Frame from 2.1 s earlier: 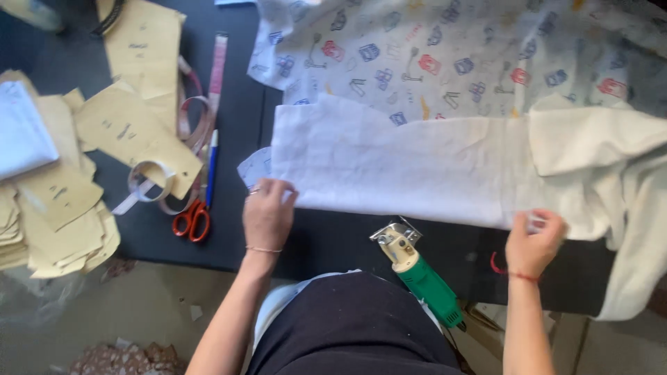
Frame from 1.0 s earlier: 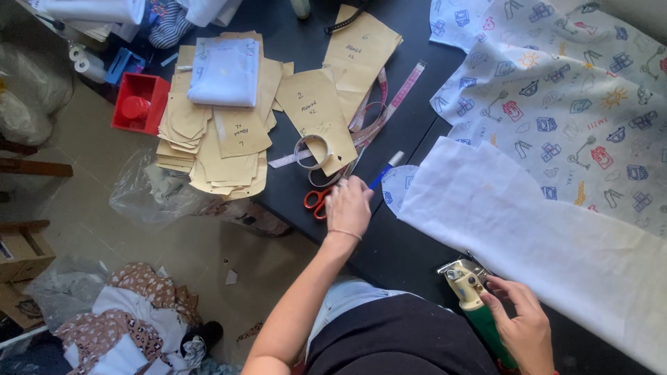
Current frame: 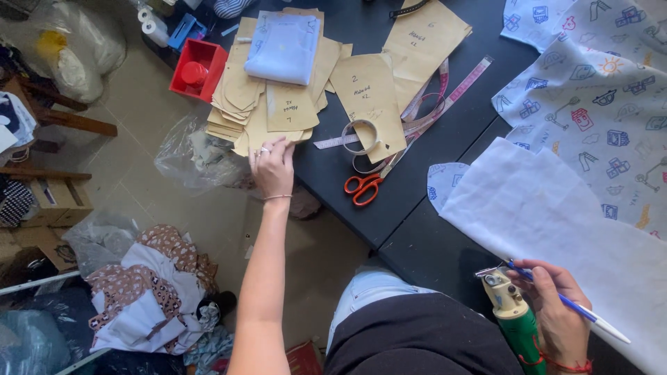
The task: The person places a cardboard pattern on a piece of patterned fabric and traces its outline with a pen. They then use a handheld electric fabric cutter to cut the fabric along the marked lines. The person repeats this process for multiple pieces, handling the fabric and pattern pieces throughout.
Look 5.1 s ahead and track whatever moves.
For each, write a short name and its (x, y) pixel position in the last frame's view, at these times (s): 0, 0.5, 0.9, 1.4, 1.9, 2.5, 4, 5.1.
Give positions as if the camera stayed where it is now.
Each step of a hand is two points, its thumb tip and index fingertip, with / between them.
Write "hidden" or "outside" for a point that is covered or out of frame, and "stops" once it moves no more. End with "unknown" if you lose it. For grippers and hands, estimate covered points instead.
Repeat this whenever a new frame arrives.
blue and white pen: (569, 302) (580, 311) (583, 311) (655, 311) (634, 300) (645, 288) outside (658, 353)
narrower tan cardboard trouser pattern: hidden hidden hidden (636, 241) (585, 240) (529, 236) (362, 67) (411, 80)
wider tan cardboard trouser pattern: hidden hidden hidden outside (591, 265) (551, 251) (631, 270) (612, 254)
stack of beige cardboard patterns: (287, 102) (270, 73) (291, 104) stops
small folded pale blue cloth: (282, 47) (273, 32) (282, 46) stops
left hand: (294, 144)/(290, 143) (266, 98)/(264, 103) (345, 111)/(350, 110) (519, 289)/(512, 298) (477, 246)/(488, 251) (456, 215)/(458, 190) (337, 148)/(311, 126) (487, 200)/(493, 178)
right hand: (537, 267)/(525, 265) (551, 274)/(531, 274) (570, 280)/(533, 276) outside/(625, 269) (635, 271)/(610, 281) (617, 265)/(634, 270) (648, 335)/(660, 345) (628, 341)/(633, 355)

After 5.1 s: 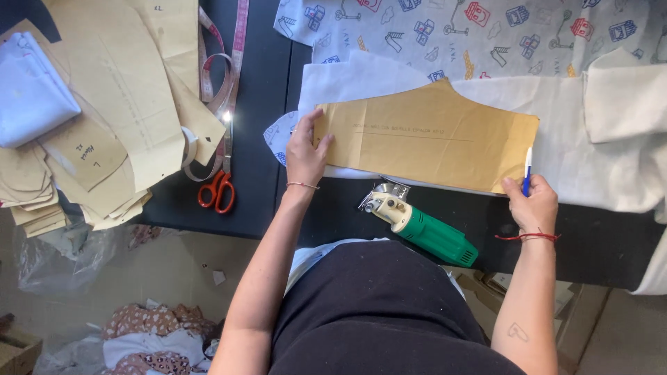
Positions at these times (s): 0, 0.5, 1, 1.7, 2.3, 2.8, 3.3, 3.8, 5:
blue and white pen: (526, 179) (554, 105) (559, 113) (508, 151) (524, 151) (517, 169) (513, 166) (530, 163) (530, 163)
narrower tan cardboard trouser pattern: (120, 83) (120, 83) (112, 76) (402, 104) (424, 121) (436, 133) (432, 138) (430, 137) (419, 143)
wider tan cardboard trouser pattern: (427, 139) (453, 44) (485, 3) stops
left hand: (328, 136)/(320, 112) (266, 116)/(263, 91) (189, 156)/(148, 131) (390, 175)/(414, 165) (351, 159)/(356, 167) (399, 213)/(423, 200) (406, 180)/(418, 169) (413, 174)/(401, 125) (392, 173)/(373, 125)
right hand: (506, 180)/(515, 189) (535, 91)/(547, 102) (542, 97)/(550, 99) (519, 125)/(483, 131) (499, 135)/(521, 135) (495, 167)/(507, 163) (496, 169)/(504, 165) (519, 160)/(529, 148) (504, 161)/(521, 154)

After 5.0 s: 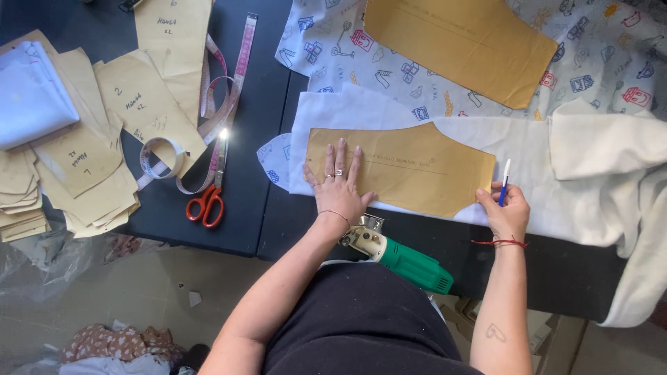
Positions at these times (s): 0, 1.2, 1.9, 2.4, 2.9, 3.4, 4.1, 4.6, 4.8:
blue and white pen: (502, 194) (502, 195) (505, 195) (504, 196) (505, 195) (345, 140) (339, 105) (422, 125) (473, 122)
left hand: (375, 195)/(359, 149) (306, 164)/(302, 144) (322, 161)/(328, 139) (303, 165)/(294, 119) (372, 194)/(355, 141) (363, 182)/(351, 153) (371, 188)/(358, 149) (373, 191)/(358, 144) (373, 189)/(360, 143)
right hand: (479, 190)/(494, 185) (480, 191)/(492, 188) (483, 191)/(494, 189) (481, 192)/(493, 190) (480, 190)/(495, 188) (325, 152)/(323, 143) (321, 118)/(321, 112) (401, 125)/(404, 123) (450, 119)/(455, 117)

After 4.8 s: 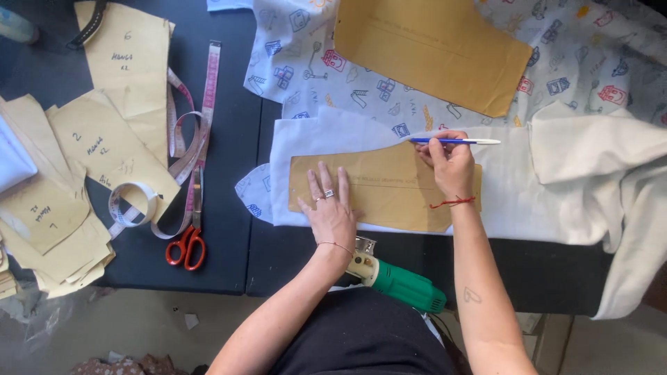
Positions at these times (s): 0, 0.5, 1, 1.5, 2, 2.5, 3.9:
blue and white pen: (454, 141) (477, 166) (503, 206) (500, 248) (467, 273) (480, 224) (531, 241)
left hand: (359, 214)/(341, 169) (403, 205)/(418, 162) (453, 195)/(461, 192) (447, 205)/(469, 204) (443, 209)/(477, 207) (337, 212)/(345, 197) (316, 197)/(291, 170)
right hand: (431, 139)/(436, 136) (459, 159)/(462, 159) (497, 191)/(498, 188) (495, 235)/(497, 230) (461, 256)/(461, 253) (466, 211)/(458, 203) (517, 235)/(538, 234)

